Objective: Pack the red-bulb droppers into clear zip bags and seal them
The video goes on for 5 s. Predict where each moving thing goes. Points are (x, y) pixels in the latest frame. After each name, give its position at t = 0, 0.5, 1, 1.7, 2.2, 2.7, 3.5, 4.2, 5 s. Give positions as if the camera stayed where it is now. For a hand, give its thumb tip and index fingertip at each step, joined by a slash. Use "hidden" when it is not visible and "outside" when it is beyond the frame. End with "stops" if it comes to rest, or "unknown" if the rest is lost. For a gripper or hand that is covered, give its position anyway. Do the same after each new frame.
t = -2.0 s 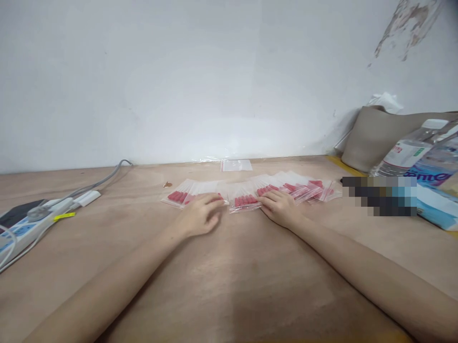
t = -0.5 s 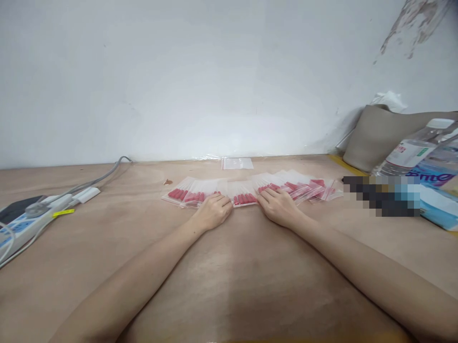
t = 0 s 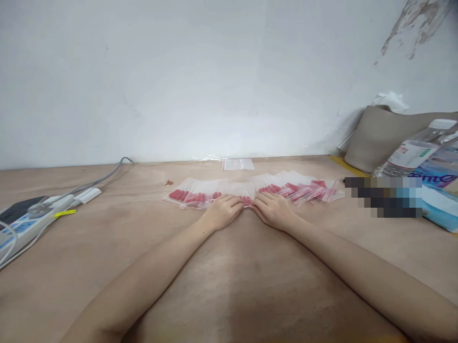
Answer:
clear zip bag of red-bulb droppers: (243, 195) (245, 194) (230, 192) (229, 187) (237, 201) (239, 202) (239, 201) (237, 197) (235, 195)
left hand: (243, 206)/(242, 209) (231, 202)/(231, 203) (202, 199)/(204, 193) (220, 186)/(227, 180) (237, 212)/(240, 193) (237, 213)/(239, 204) (227, 212)/(228, 212) (225, 209)/(228, 209) (220, 205)/(223, 204)
right hand: (252, 206)/(255, 206) (262, 203)/(261, 204) (239, 195)/(240, 198) (230, 198)/(237, 182) (249, 218)/(245, 202) (251, 211)/(244, 202) (249, 217)/(247, 212) (237, 206)/(236, 210) (251, 203)/(251, 207)

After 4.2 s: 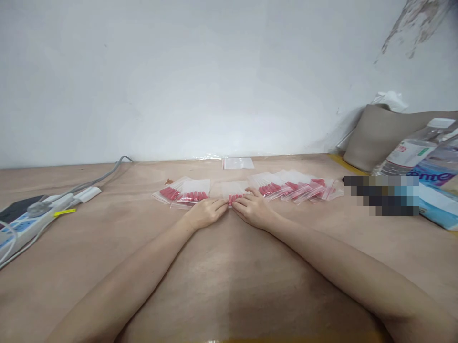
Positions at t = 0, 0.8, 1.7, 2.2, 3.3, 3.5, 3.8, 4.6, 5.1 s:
clear zip bag of red-bulb droppers: (237, 195) (235, 193) (234, 195) (236, 192) (185, 191) stops
clear zip bag of red-bulb droppers: (267, 186) (267, 186) (267, 186) (267, 186) (240, 194) stops
left hand: (225, 208)/(228, 208) (221, 203)/(223, 203) (238, 205)/(239, 207) (227, 198)/(223, 202) (177, 202)/(174, 197) (219, 211)/(223, 205) (235, 208)/(241, 202) (245, 201)/(244, 203) (240, 204)/(239, 208)
right hand: (237, 204)/(236, 208) (251, 201)/(251, 206) (250, 202)/(250, 205) (255, 197)/(256, 200) (235, 212)/(235, 193) (245, 208)/(243, 193) (259, 200)/(250, 197) (251, 200)/(248, 201) (255, 200)/(251, 203)

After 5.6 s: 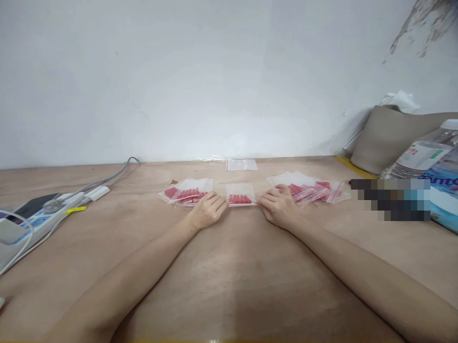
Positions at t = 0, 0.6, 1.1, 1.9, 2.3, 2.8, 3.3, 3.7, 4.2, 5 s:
clear zip bag of red-bulb droppers: (240, 195) (234, 188) (197, 192) stops
clear zip bag of red-bulb droppers: (286, 184) (285, 184) (269, 191) (248, 196) (247, 194) (246, 194) (246, 194) (247, 194) (247, 195) (252, 196)
left hand: (227, 205)/(227, 208) (224, 197)/(234, 189) (187, 201)/(193, 188) (242, 212)/(246, 205) (251, 210)/(249, 206) (251, 205)/(248, 208) (245, 205)/(247, 205) (250, 207)/(251, 206) (242, 206)/(242, 206) (244, 207)/(247, 206)
right hand: (263, 201)/(259, 205) (269, 202)/(273, 187) (257, 210)/(255, 199) (265, 205)/(262, 207) (262, 202)/(260, 205) (256, 204)/(254, 205) (260, 201)/(259, 203) (257, 203)/(255, 206) (261, 202)/(258, 205) (252, 204)/(250, 205)

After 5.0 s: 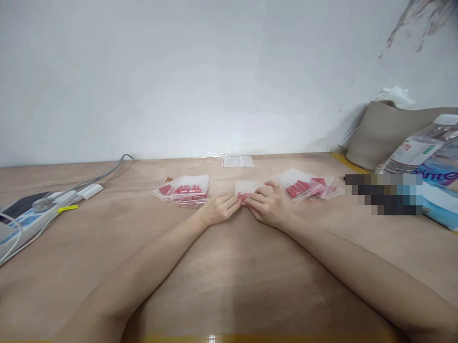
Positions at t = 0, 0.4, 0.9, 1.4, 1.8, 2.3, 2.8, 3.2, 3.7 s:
clear zip bag of red-bulb droppers: (247, 192) (237, 187) (170, 184) stops
clear zip bag of red-bulb droppers: (296, 185) (296, 185) (276, 188) (237, 192) stops
left hand: (239, 204)/(242, 203) (223, 186)/(228, 187) (159, 185)/(159, 187) (224, 212)/(229, 201) (234, 205)/(239, 202) (242, 203)/(244, 199) (244, 202)/(241, 205) (233, 203)/(235, 203) (228, 200)/(223, 203)
right hand: (248, 201)/(246, 202) (264, 205)/(265, 192) (265, 202)/(267, 192) (241, 212)/(237, 188) (256, 199)/(255, 202) (253, 198)/(256, 202) (249, 200)/(251, 204) (257, 198)/(258, 203) (259, 198)/(260, 202)

